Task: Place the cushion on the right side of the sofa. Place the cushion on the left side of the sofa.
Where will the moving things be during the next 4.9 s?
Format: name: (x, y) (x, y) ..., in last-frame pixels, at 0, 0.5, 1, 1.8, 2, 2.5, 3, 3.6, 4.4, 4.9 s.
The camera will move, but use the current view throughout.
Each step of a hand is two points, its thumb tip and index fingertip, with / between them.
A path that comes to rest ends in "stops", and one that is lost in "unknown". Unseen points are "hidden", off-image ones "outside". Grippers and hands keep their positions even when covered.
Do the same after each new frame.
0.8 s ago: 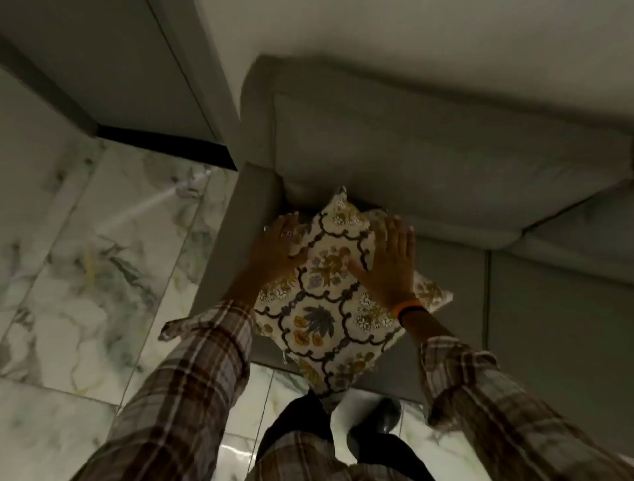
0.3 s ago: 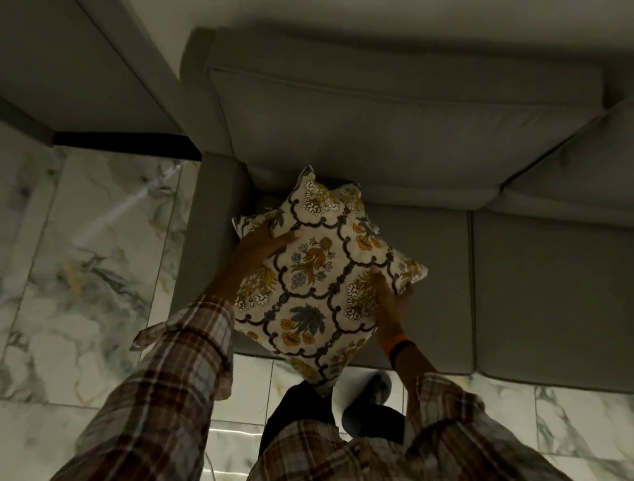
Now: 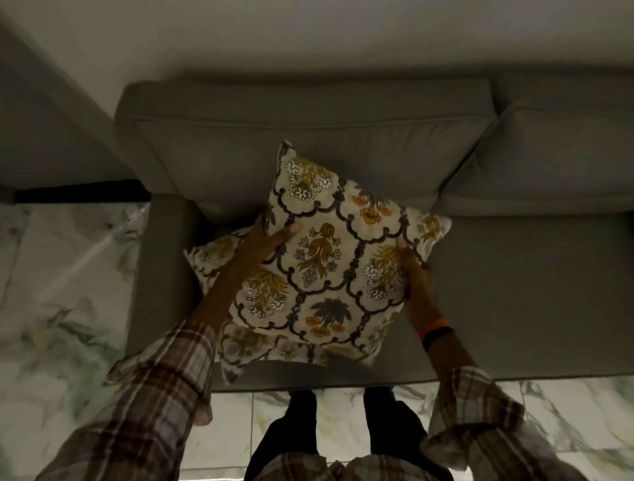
floral patterned cushion: (332, 260) (466, 203) (453, 215) (444, 218) stops
floral patterned cushion: (220, 263) (220, 263) (220, 263) (277, 288) (280, 290) (344, 285) (528, 271) (632, 214) (566, 230) (566, 230)
left hand: (298, 227)/(286, 208) (433, 219)/(405, 192) (419, 232)/(391, 206) (259, 283)/(214, 270) (235, 284)/(193, 290) (327, 322)/(290, 288) (549, 299)/(544, 274) outside/(605, 226) (530, 281)/(527, 251) (321, 305)/(311, 277)
right hand: (394, 243)/(396, 237) (493, 214)/(505, 189) (472, 231)/(488, 211) (296, 265)/(305, 249) (292, 269)/(295, 258) (393, 312)/(398, 276) (608, 290)/(612, 262) outside (546, 276)/(568, 263) (356, 302)/(373, 282)

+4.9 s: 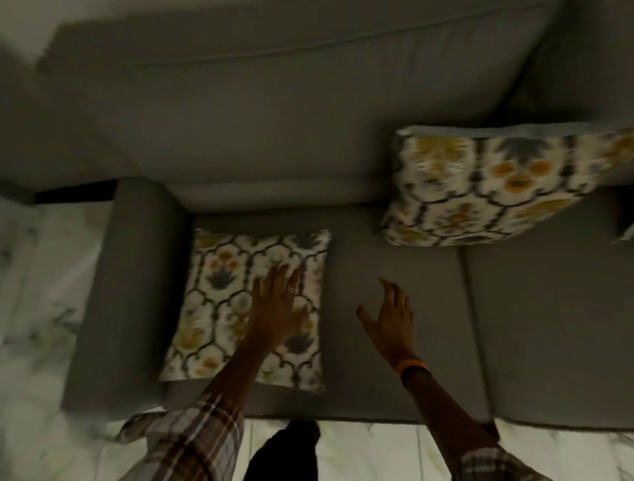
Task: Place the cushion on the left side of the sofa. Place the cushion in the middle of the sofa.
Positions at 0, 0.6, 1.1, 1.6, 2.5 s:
floral patterned cushion: (253, 307) (263, 293) (246, 211) (226, 218) (226, 218)
left hand: (307, 310)/(295, 273) (208, 290)/(189, 275) (197, 244)/(162, 217) (266, 302)/(256, 282) (433, 219)/(421, 191)
right hand: (355, 307)/(381, 281) (269, 294)/(303, 262) (261, 239)/(283, 204) (284, 278)/(323, 247) (518, 219)/(543, 185)

